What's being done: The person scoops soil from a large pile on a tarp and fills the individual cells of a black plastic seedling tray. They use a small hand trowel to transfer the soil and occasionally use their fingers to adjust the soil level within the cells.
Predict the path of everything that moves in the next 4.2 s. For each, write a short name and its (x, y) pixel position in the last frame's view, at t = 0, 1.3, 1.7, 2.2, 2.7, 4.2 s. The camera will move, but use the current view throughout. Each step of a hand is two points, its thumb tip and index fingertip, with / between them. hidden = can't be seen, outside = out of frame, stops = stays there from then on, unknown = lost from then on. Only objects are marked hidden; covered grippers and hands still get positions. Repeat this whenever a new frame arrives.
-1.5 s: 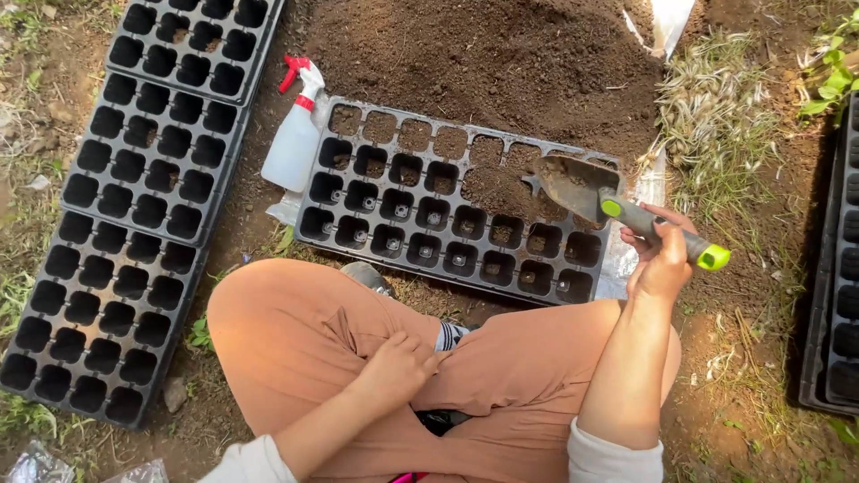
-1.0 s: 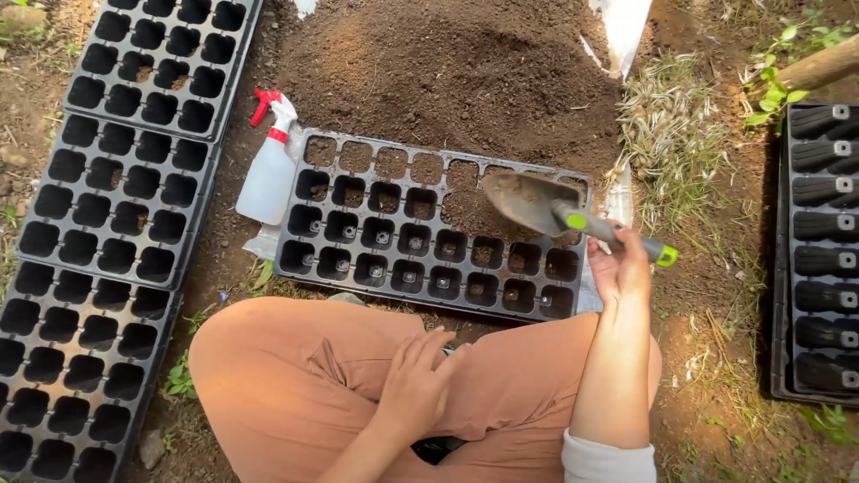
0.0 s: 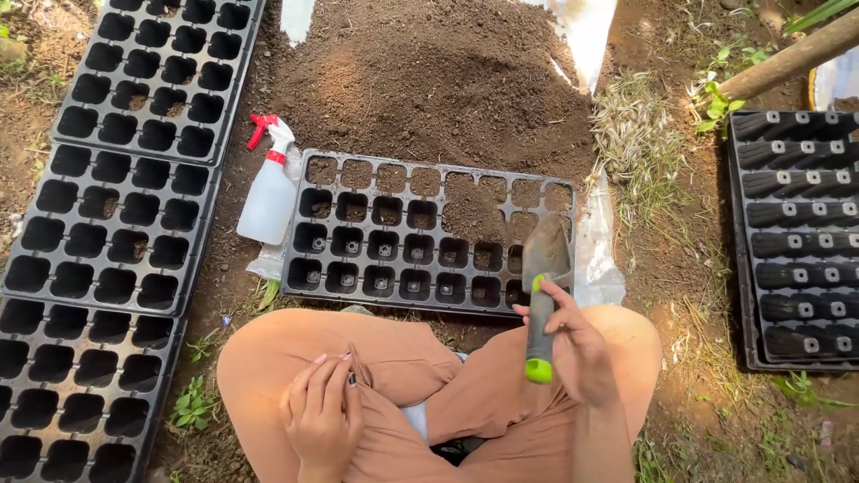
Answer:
hand trowel with grey and green handle: (544, 286) (461, 253) (532, 262) (531, 247) (490, 235) (509, 196)
right hand: (555, 327)/(550, 331) (456, 281)/(465, 289) (518, 281)/(527, 288) (514, 271)/(525, 276) (487, 259)/(497, 262) (506, 208)/(502, 220)

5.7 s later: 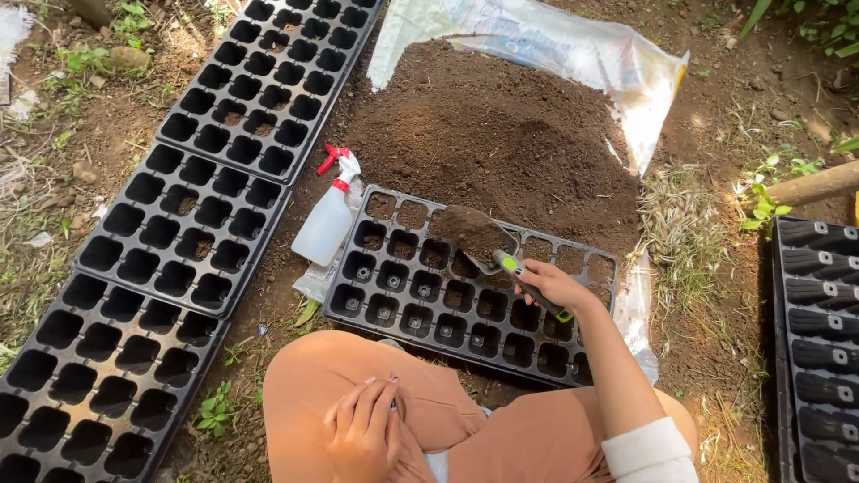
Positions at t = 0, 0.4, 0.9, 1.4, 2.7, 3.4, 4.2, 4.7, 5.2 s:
hand trowel with grey and green handle: (502, 259) (489, 262) (511, 259) (494, 271) (712, 298) (683, 305) (568, 254) (504, 200) (537, 224)
left hand: (385, 406)/(395, 386) (382, 406)/(395, 387) (382, 406)/(395, 387) (381, 407)/(393, 388) (328, 470)/(316, 432) (287, 428)/(282, 396) (409, 225)/(408, 220) (392, 234)/(385, 233) (376, 229)/(367, 226)
right hand: (520, 273)/(510, 274) (510, 272)/(507, 264) (527, 283)/(528, 265) (525, 284)/(503, 266) (715, 351)/(737, 315) (672, 346)/(672, 326) (578, 265)/(571, 266) (508, 206)/(503, 212) (550, 238)/(542, 233)

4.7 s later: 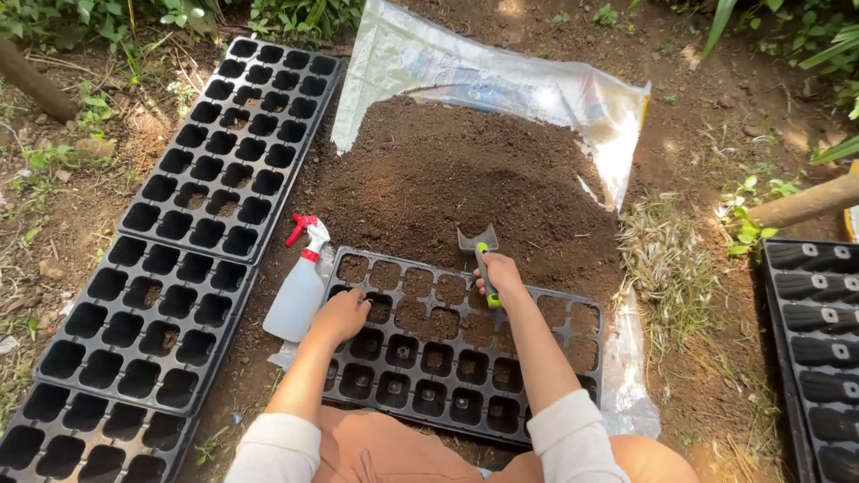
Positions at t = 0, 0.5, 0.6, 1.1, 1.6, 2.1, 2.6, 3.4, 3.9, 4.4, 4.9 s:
hand trowel with grey and green handle: (482, 251) (514, 280) (517, 300) (482, 317) (501, 320) (495, 346) (479, 343) (452, 347) (399, 340) (444, 297) (442, 300)
left hand: (366, 302)/(361, 298) (349, 300)/(341, 294) (349, 301)/(340, 295) (351, 299)/(343, 294) (350, 299)/(344, 293) (337, 312)/(321, 307) stops
right hand: (486, 258)/(483, 262) (528, 294)/(521, 287) (533, 314)/(524, 304) (503, 334)/(498, 313) (522, 342)/(517, 317) (495, 380)/(509, 358) (483, 376)/(495, 354) (446, 380)/(463, 365) (403, 369)/(414, 346) (452, 322)/(457, 300) (451, 325)/(452, 301)

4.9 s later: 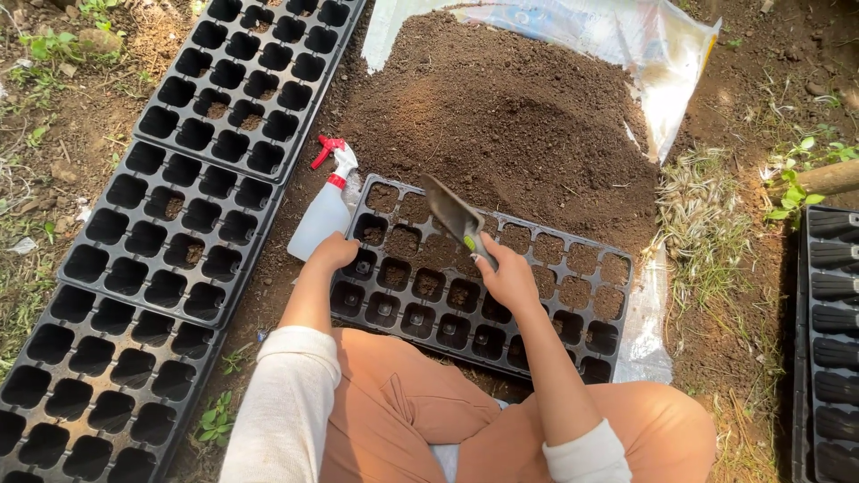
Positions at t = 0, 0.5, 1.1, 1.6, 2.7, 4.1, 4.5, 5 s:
hand trowel with grey and green handle: (470, 236) (469, 266) (482, 272) (466, 267) (438, 278) (512, 219) (475, 256) (462, 255)
right hand: (478, 262)/(480, 239) (480, 291)/(482, 268) (497, 295)/(497, 270) (485, 283)/(480, 259) (464, 293)/(451, 270) (527, 234)/(521, 227) (499, 263)/(486, 258) (477, 259)/(481, 254)

